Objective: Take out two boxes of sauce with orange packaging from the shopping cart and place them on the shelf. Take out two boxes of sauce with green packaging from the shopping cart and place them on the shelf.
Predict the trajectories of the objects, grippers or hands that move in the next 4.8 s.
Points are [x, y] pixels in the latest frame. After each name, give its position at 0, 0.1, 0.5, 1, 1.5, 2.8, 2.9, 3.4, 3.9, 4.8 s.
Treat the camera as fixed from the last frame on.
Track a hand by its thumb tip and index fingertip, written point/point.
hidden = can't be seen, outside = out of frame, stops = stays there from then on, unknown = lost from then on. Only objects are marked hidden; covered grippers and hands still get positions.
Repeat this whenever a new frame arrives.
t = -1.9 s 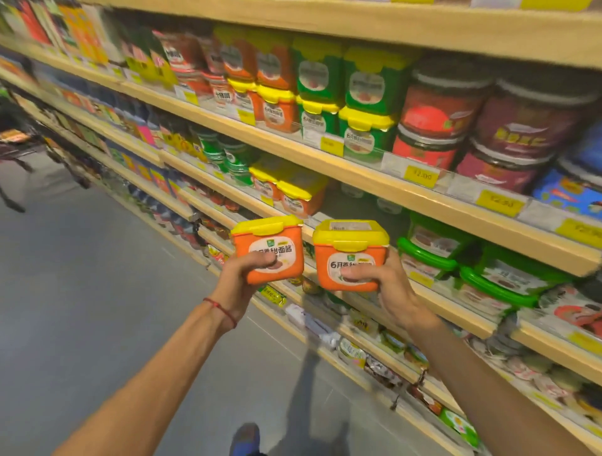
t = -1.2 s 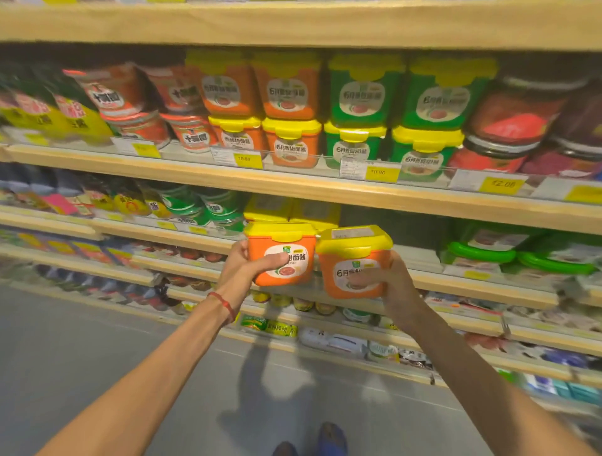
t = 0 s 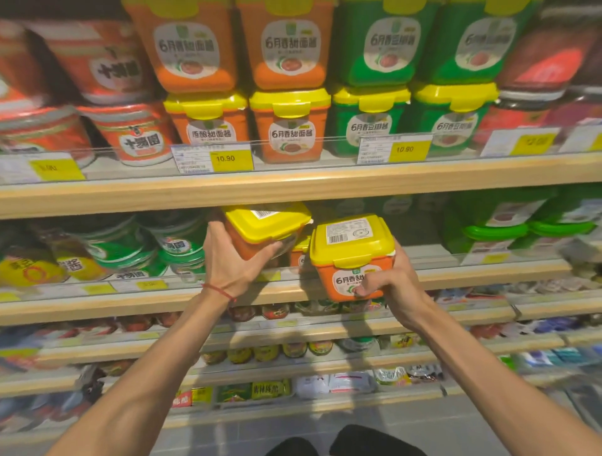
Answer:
orange sauce box with yellow lid: [266, 229] [264, 228] [250, 224] [249, 220] [249, 220] [249, 220] [249, 220] [249, 220] [249, 220] hidden
orange sauce box with yellow lid: [353, 258] [351, 257] [346, 255] [342, 256] [334, 247] [318, 220] stops
left hand: [277, 244]/[238, 228] [270, 238]/[240, 233] [242, 221]/[233, 239] [247, 232]/[222, 228] [324, 267]/[318, 233] [310, 223]/[302, 230] [306, 223]/[300, 237] [303, 237]/[289, 233] [371, 298]/[351, 280] outside
right hand: [361, 298]/[355, 242] [359, 296]/[355, 240] [356, 294]/[349, 238] [352, 297]/[343, 245] [342, 289]/[343, 227] [344, 222]/[345, 229] [344, 223]/[344, 229] [348, 243]/[344, 226] [417, 319]/[425, 304] outside

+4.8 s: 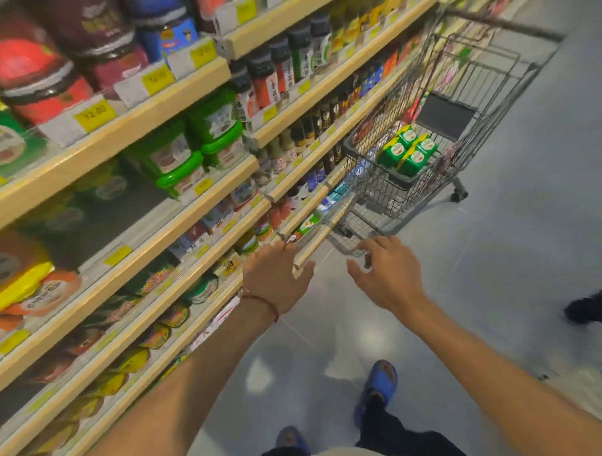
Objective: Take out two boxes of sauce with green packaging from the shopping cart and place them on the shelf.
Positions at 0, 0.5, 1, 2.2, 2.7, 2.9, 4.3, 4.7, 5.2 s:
green sauce box with yellow lid: [412, 163] [412, 163] [412, 163] [412, 163] [413, 162] [411, 168] [407, 174] [404, 180] [402, 173]
green sauce box with yellow lid: [426, 148] [426, 148] [426, 148] [426, 148] [424, 147] [423, 151] [422, 158] [418, 158] [424, 154]
left hand: [313, 260]/[293, 256] [409, 180]/[387, 180] [433, 118]/[414, 121] [429, 125]/[418, 137] [426, 151]/[414, 159] [425, 151]/[413, 161] [415, 155]/[407, 163] [409, 164]/[403, 167] [407, 158]/[403, 159]
right hand: [348, 260]/[360, 251] [435, 177]/[441, 175] [458, 115]/[460, 112] [448, 121]/[447, 125] [429, 147]/[432, 140] [428, 148]/[430, 143] [423, 153]/[431, 152] [418, 152]/[413, 155] [425, 148]/[420, 154]

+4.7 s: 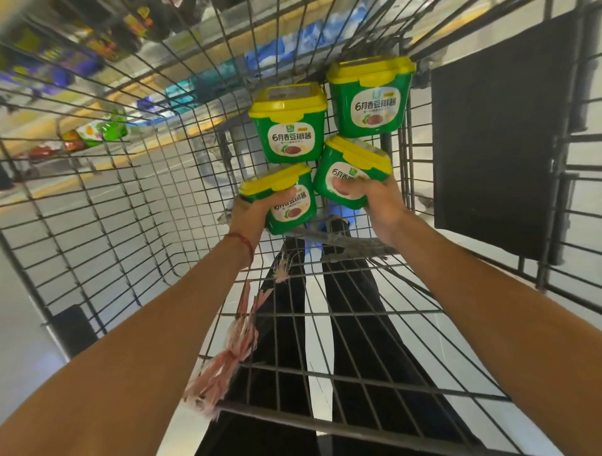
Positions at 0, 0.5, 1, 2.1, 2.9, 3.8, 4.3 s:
green sauce box with yellow lid: [281, 198] [259, 205] [151, 328] hidden hidden hidden hidden
green sauce box with yellow lid: [351, 173] [349, 196] [342, 261] hidden hidden hidden hidden
left hand: [290, 198]/[283, 184] [268, 202]/[262, 195] [197, 303]/[181, 263] unknown
right hand: [330, 189]/[345, 161] [328, 214]/[339, 190] [311, 333]/[328, 256] unknown

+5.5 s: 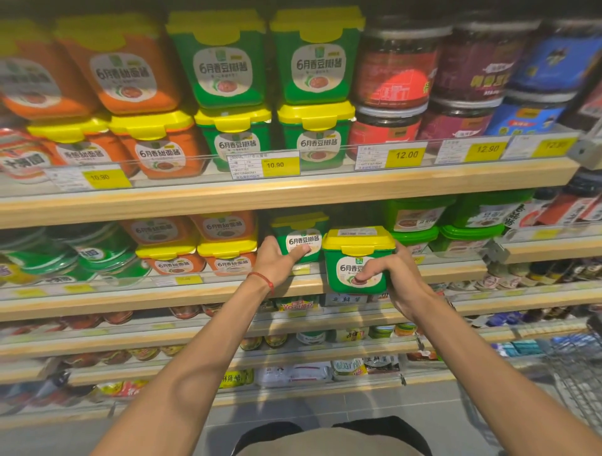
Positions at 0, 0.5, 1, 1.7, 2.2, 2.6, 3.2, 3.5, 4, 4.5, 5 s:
green sauce box with yellow lid: [358, 260] [355, 267] [358, 276] [359, 252] [349, 245] [352, 240] [348, 235] stops
left hand: [307, 245]/[286, 248] [287, 249]/[270, 239] [290, 258]/[271, 240] [338, 255]/[339, 242] [333, 245]/[325, 232] [342, 249]/[325, 234] [342, 241]/[327, 241] [339, 248]/[325, 247] [339, 265]/[334, 260] [381, 326]/[363, 318] [549, 443]/[511, 412]
right hand: [360, 283]/[358, 247] [355, 291]/[358, 256] [356, 299]/[363, 261] [353, 268]/[367, 236] [347, 245]/[358, 238] [356, 245]/[371, 232] [355, 239]/[371, 236] [353, 251]/[370, 245] [375, 270]/[377, 257] [428, 342]/[442, 337] outside

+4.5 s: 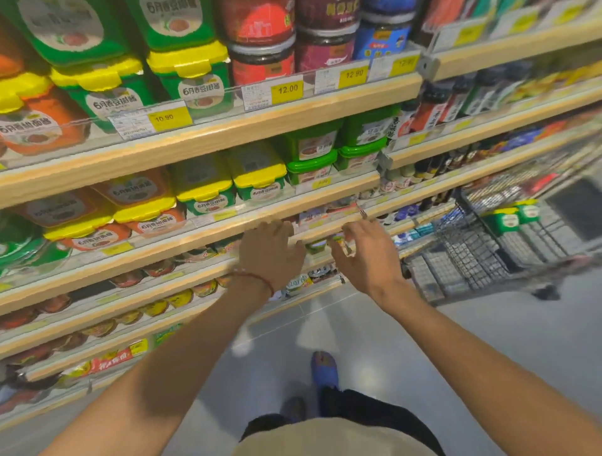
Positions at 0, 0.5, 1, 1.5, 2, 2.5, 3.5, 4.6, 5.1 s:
green sauce box with yellow lid: [528, 212] [528, 212] [528, 212] [528, 212] [528, 212] [528, 212] [528, 212] [524, 216] [549, 226]
left hand: [299, 241]/[287, 240] [411, 283]/[393, 273] [578, 291]/[549, 275] outside/[577, 228] outside/[581, 195] [579, 199]/[558, 203] [520, 226]/[502, 223] [510, 222]/[502, 221] [527, 226]/[514, 225]
right hand: [335, 244]/[346, 238] [447, 300]/[461, 289] outside outside outside outside/[593, 199] [528, 217]/[533, 212] [522, 220]/[515, 222] [553, 230]/[539, 229]

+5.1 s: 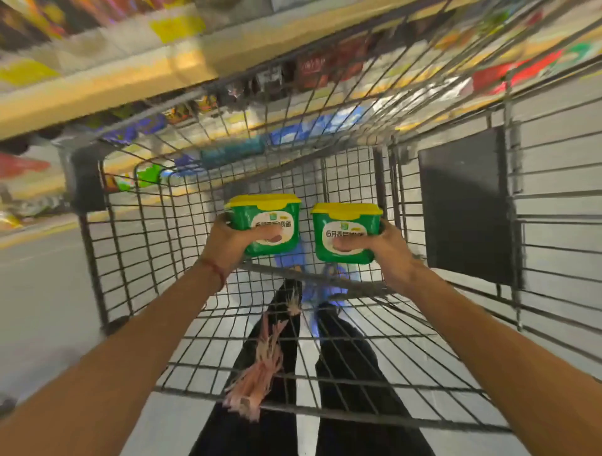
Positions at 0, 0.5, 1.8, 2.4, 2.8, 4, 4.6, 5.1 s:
green sauce box with yellow lid: [264, 224] [234, 281] hidden hidden hidden hidden hidden hidden
green sauce box with yellow lid: [346, 232] [390, 276] hidden hidden hidden hidden hidden hidden
left hand: [278, 234]/[273, 216] [257, 322]/[240, 251] unknown
right hand: [337, 249]/[345, 224] [372, 321]/[358, 249] unknown

